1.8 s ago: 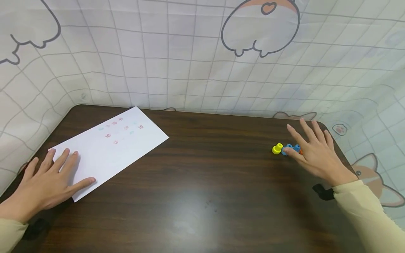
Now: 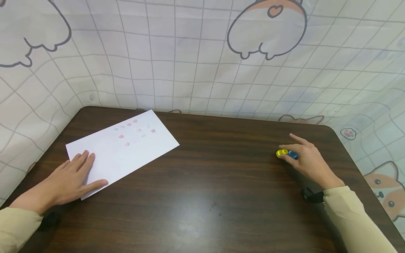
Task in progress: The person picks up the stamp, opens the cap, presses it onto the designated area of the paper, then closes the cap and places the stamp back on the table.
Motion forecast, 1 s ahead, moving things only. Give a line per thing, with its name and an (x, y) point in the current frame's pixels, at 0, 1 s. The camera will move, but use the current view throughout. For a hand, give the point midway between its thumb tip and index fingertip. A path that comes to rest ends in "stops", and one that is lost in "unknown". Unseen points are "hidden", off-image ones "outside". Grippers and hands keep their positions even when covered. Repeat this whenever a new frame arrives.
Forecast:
white paper sheet with stamp marks: (122, 150) (134, 151)
left hand: (104, 166) (115, 166)
right hand: (276, 152) (282, 145)

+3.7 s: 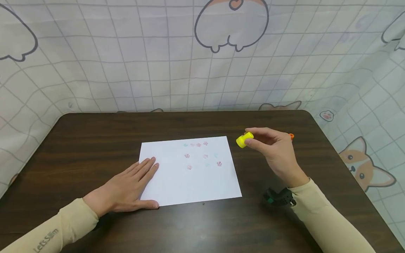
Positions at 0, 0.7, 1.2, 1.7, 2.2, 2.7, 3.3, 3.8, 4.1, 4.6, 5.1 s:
white paper sheet with stamp marks: (187, 170) (193, 176) stops
yellow stamp: (246, 138) (240, 142) (241, 140) (243, 140) (243, 141) (239, 144) (229, 150) (223, 155) (221, 157) stops
yellow stamp cap: (240, 143) (234, 146) (235, 144) (237, 144) (236, 144) (232, 146) (223, 153) (216, 158) (214, 159) stops
right hand: (244, 136) (238, 140) (239, 138) (240, 138) (241, 139) (238, 141) (228, 148) (221, 153) stops

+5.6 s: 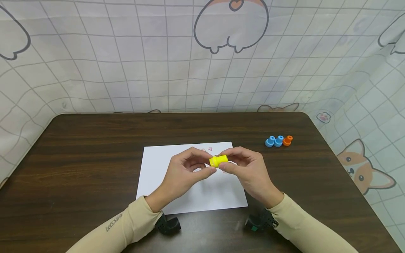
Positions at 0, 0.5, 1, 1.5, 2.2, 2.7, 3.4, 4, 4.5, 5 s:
yellow stamp: (220, 161) (221, 160) (221, 161) (222, 160) (228, 155) (235, 154) (237, 158) (236, 159) (234, 162) (232, 166)
yellow stamp cap: (212, 162) (212, 162) (212, 162) (212, 162) (205, 156) (196, 156) (189, 158) (188, 162) (187, 165) (188, 167)
left hand: (211, 163) (212, 163) (212, 163) (212, 163) (204, 156) (195, 157) (188, 158) (188, 163) (188, 166) (188, 167)
right hand: (218, 159) (218, 159) (219, 159) (219, 159) (225, 152) (233, 152) (235, 155) (235, 157) (232, 159) (230, 163)

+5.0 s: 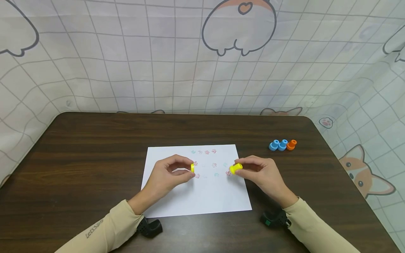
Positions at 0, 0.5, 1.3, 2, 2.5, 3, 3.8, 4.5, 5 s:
yellow stamp: (236, 169) (234, 173) (233, 178) (232, 179) (231, 180) (231, 180) (232, 181) (234, 178) (238, 169)
right hand: (234, 166) (231, 170) (230, 175) (229, 176) (229, 178) (228, 178) (228, 179) (231, 176) (236, 167)

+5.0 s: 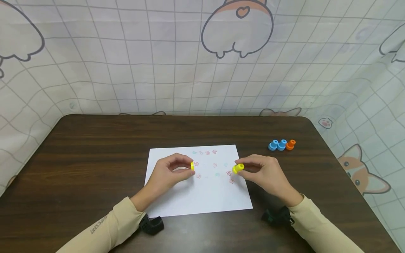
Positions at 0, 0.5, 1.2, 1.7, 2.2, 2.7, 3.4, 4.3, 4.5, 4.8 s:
yellow stamp: (238, 168) (242, 159) (239, 154) (236, 156) (233, 158) (231, 160) (230, 161) (230, 161) (231, 160) (237, 156)
yellow stamp cap: (192, 167) (200, 159) (217, 156) (221, 160) (222, 162) (221, 162) (222, 163) (222, 162) (223, 161) (229, 157)
left hand: (193, 167) (200, 160) (216, 157) (220, 161) (222, 163) (221, 163) (222, 164) (222, 164) (221, 163) (215, 159)
right hand: (235, 166) (239, 158) (237, 152) (233, 154) (231, 157) (229, 158) (228, 159) (227, 160) (229, 158) (234, 154)

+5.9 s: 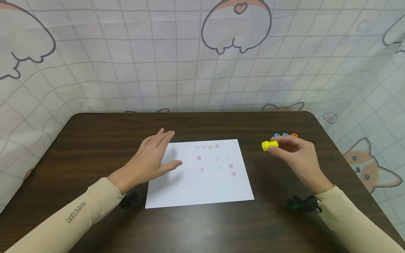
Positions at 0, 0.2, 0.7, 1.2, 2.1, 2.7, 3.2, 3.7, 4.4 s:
yellow stamp: (271, 145) (278, 146) (291, 153) (302, 158) (307, 163) stops
yellow stamp cap: (265, 146) (271, 146) (285, 153) (296, 160) (301, 165) stops
left hand: (177, 147) (173, 148) (168, 159) (167, 163) (168, 164) unknown
right hand: (268, 144) (274, 144) (286, 150) (296, 157) (299, 160) (299, 160) (299, 160) (299, 152) (297, 138)

